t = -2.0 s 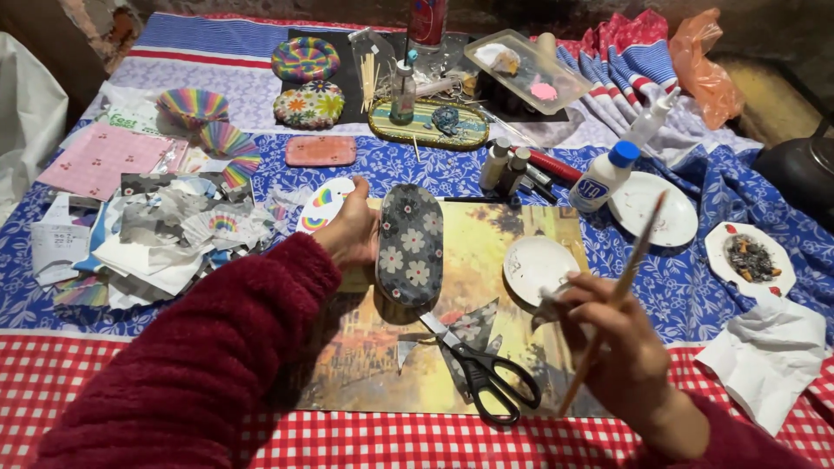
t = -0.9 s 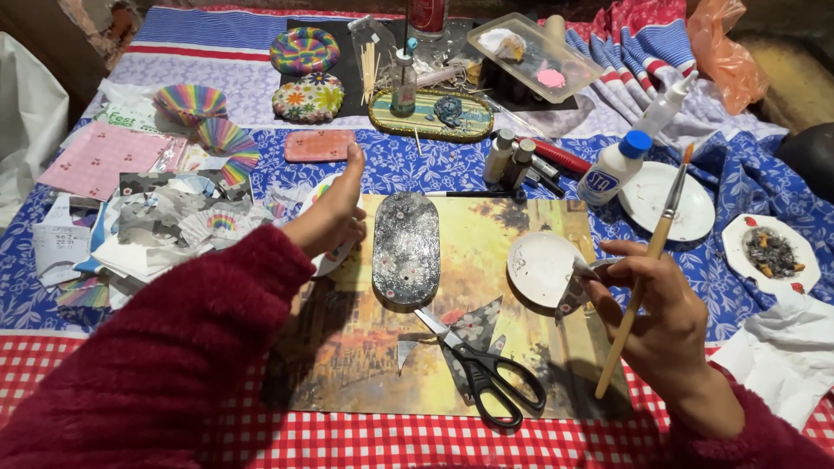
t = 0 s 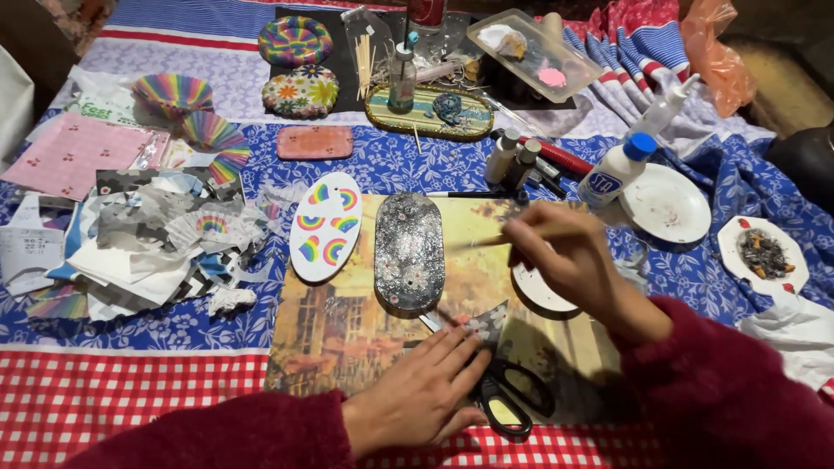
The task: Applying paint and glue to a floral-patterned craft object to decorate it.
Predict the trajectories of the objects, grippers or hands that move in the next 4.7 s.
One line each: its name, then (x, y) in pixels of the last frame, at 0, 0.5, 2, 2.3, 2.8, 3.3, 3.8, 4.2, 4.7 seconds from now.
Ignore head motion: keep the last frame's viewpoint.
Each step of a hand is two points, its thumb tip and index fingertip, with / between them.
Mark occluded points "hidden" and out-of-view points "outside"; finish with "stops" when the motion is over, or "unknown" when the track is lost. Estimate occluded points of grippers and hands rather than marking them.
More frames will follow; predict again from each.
wooden paintbrush: (511, 237) (480, 207) (497, 155) (655, 239) (663, 337) (696, 318) (679, 318) (681, 319) (688, 305)
left hand: (484, 415)/(482, 351) (477, 410)/(465, 345) (479, 411)/(468, 344) (454, 376)/(431, 364) (283, 182)/(270, 180) (328, 70)/(299, 58) (352, 94)/(292, 63) (330, 58)/(290, 43) (324, 62)/(306, 45)
right hand: (513, 229)/(508, 242) (451, 222)/(457, 230) (461, 157)/(463, 165) (608, 232)/(606, 215) (660, 360)/(652, 307) (714, 318)/(680, 296) (702, 325)/(669, 297) (703, 321)/(669, 297) (716, 313)/(681, 292)

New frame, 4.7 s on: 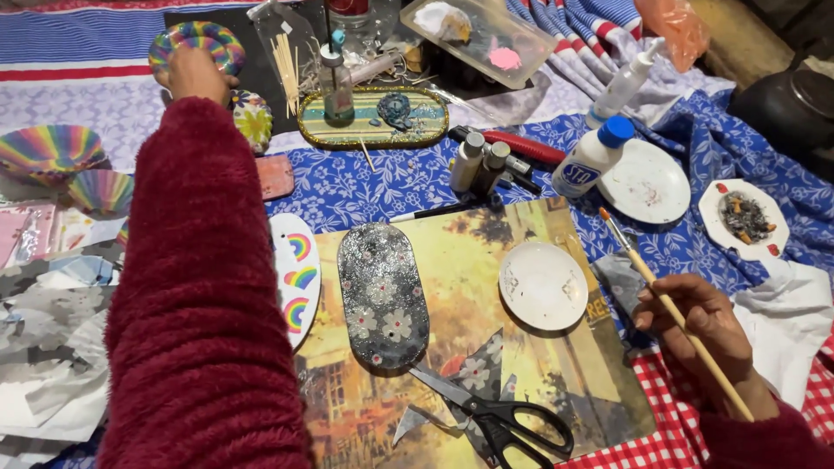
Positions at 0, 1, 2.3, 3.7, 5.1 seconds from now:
dark floral oval tray: (383, 297) (383, 297) (383, 297) (383, 297) (461, 251)
wooden paintbrush: (674, 313) (628, 320) (636, 414) stops
round rainbow dish with gray underside: (197, 51) (186, 105) outside outside (354, 425)
black-handled scissors: (493, 417) (493, 417) (479, 429) (567, 415) (567, 415)
dark floral napkin scrap: (481, 369) (481, 369) (486, 394) (548, 447) (548, 447)
left hand: (237, 81)/(211, 65) (131, 67)/(154, 70) outside outside (294, 395)/(323, 389)
right hand: (700, 313)/(661, 290) (626, 319)/(626, 295) outside/(504, 426) (474, 369)/(434, 346) (507, 260)/(394, 237)

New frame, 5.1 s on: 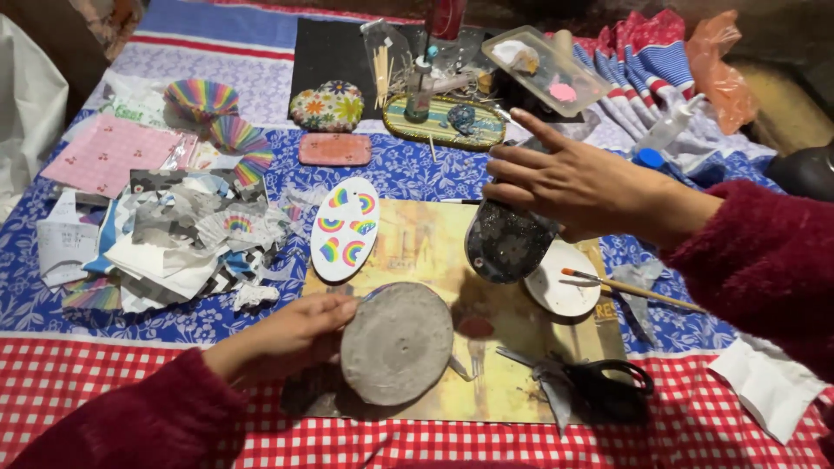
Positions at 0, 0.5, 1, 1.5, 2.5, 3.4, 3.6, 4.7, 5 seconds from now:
dark floral oval tray: (512, 224) (511, 222) (450, 263) (445, 268) (435, 268) (435, 277) (437, 280) (464, 350) (464, 355)
wooden paintbrush: (632, 289) (632, 289) (632, 289) (632, 289) (632, 289) (632, 289) (632, 289) (665, 247) (530, 204)
round rainbow dish with gray underside: (396, 344) (427, 349) (429, 361) stops
crumpled white tissue: (765, 384) (765, 384) (765, 384) (765, 384) (765, 384) (761, 368) (753, 365) (771, 306) (771, 306)
left hand: (354, 306)/(374, 314) (387, 287)/(384, 310) (392, 223)/(458, 229) (378, 232)/(448, 236) (342, 219)/(431, 236) (337, 224)/(432, 248) (339, 223)/(436, 249) (396, 258)/(484, 310) (400, 262)/(484, 314)
right hand: (554, 223)/(470, 183) (568, 234)/(469, 183) (509, 265)/(405, 216) (563, 227)/(548, 192) (669, 302)/(671, 270) (775, 334)/(786, 345) (754, 335)/(775, 340) (641, 251)/(632, 253) (537, 178)/(521, 207)

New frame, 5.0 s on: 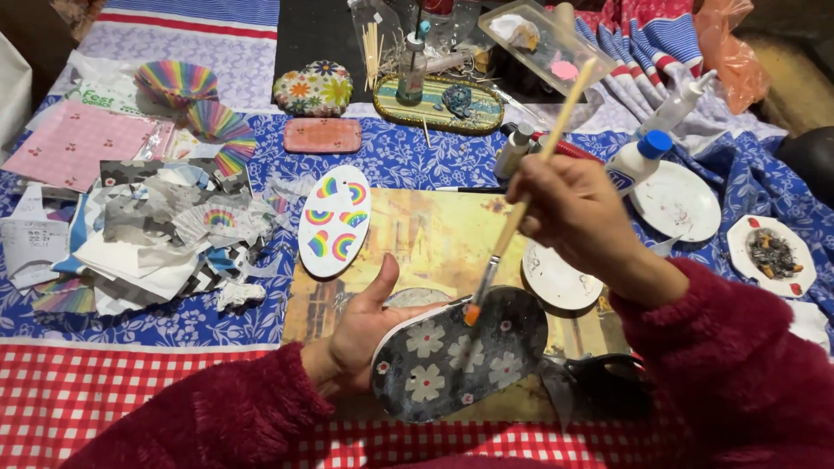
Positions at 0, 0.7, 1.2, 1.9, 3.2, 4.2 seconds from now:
dark floral oval tray: (459, 353) (462, 353) (460, 355) (458, 351) (428, 284) (424, 276)
wooden paintbrush: (529, 193) (495, 212) (519, 206) (505, 196) (555, 385) (531, 406)
left hand: (390, 257)/(480, 311) (393, 257)/(477, 312) (392, 254)/(483, 314) (388, 252)/(478, 307) (317, 230)/(425, 248) (310, 227)/(424, 242)
right hand: (537, 164)/(519, 196) (496, 183)/(488, 211) (522, 176)/(510, 203) (503, 173)/(497, 201) (546, 393)/(560, 382) (526, 430)/(543, 414)

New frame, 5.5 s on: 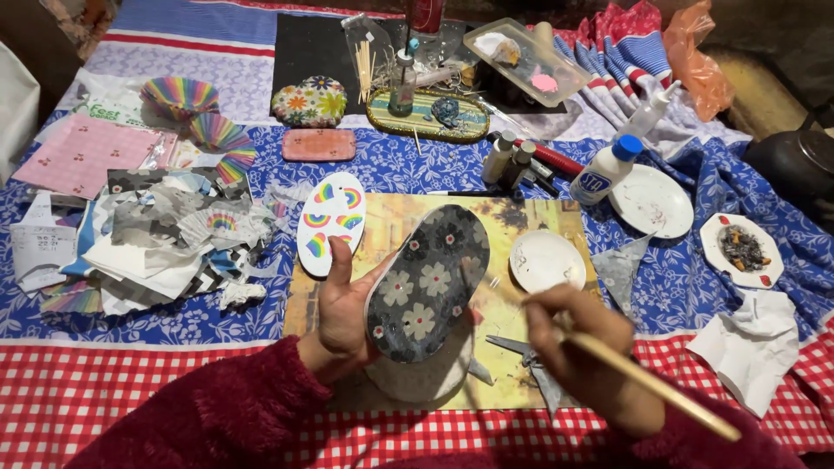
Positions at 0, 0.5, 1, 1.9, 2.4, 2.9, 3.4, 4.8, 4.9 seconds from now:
dark floral oval tray: (427, 283) (423, 282) (377, 221) (305, 105) (252, 22) (237, 14) (228, 33) (248, 74) (248, 74)
wooden paintbrush: (599, 352) (615, 352) (683, 280) (662, 297) (663, 278) (655, 271) (643, 271) (681, 267) (691, 277)
left hand: (327, 234)/(448, 235) (325, 237)/(418, 245) (270, 187)/(375, 182) (180, 89)/(238, 76) (160, 24)/outside (159, 11)/outside (151, 33)/(190, 36) (341, 135)/(322, 159) (353, 190)/(330, 215)
right hand: (531, 306)/(529, 306) (546, 321)/(544, 321) (653, 264)/(644, 271) (645, 280)/(630, 274) (652, 267)/(630, 259) (649, 266)/(632, 259) (642, 271)/(622, 265) (701, 278)/(664, 265) (688, 286)/(660, 264)

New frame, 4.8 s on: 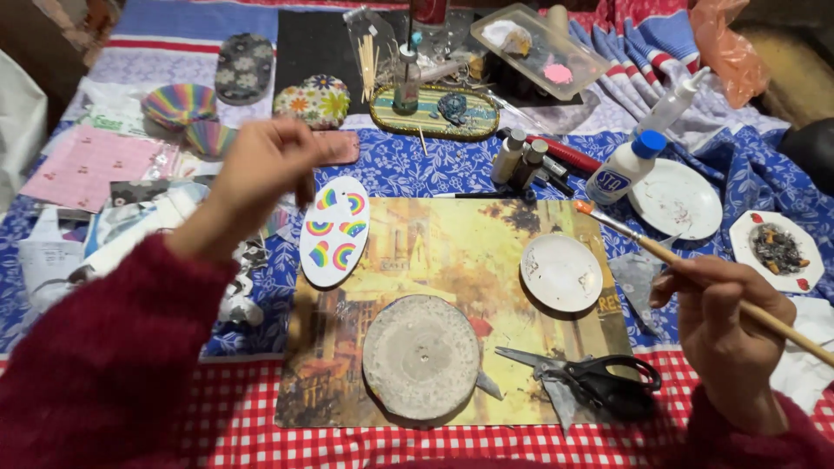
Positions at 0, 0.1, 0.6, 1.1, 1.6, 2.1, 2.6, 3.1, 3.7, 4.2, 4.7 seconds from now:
wooden paintbrush: (704, 280) (715, 292) (698, 322) (710, 319) (697, 324) (658, 308) (534, 345) (626, 324) (530, 318) (560, 312) (533, 313)
round rainbow dish with gray underside: (421, 357) (421, 357) (421, 357) (421, 357) (421, 357) (421, 357) (424, 361) (432, 347) (439, 315) (388, 279) (403, 320)
large gray floral napkin piece: hidden hidden hidden (159, 357) (185, 315) (182, 361) stops
left hand: (335, 147)/(316, 172) (347, 204)/(325, 230) (102, 67)/(151, 97) (194, 374)/(138, 327) (214, 327)/(154, 305) (300, 282)/(286, 281) (429, 456)/(440, 310) (429, 417)/(435, 271) (411, 380)/(428, 258) (327, 290)/(413, 284) (301, 319)/(437, 273)
right hand: (727, 293)/(685, 277) (712, 303)/(680, 277) (651, 315)/(635, 299) (644, 335)/(653, 312) (659, 307)/(666, 325) (602, 323)/(601, 298) (526, 383)/(496, 343) (577, 346)/(577, 317) (469, 367)/(488, 311) (509, 330)/(533, 319) (480, 310)/(512, 307)

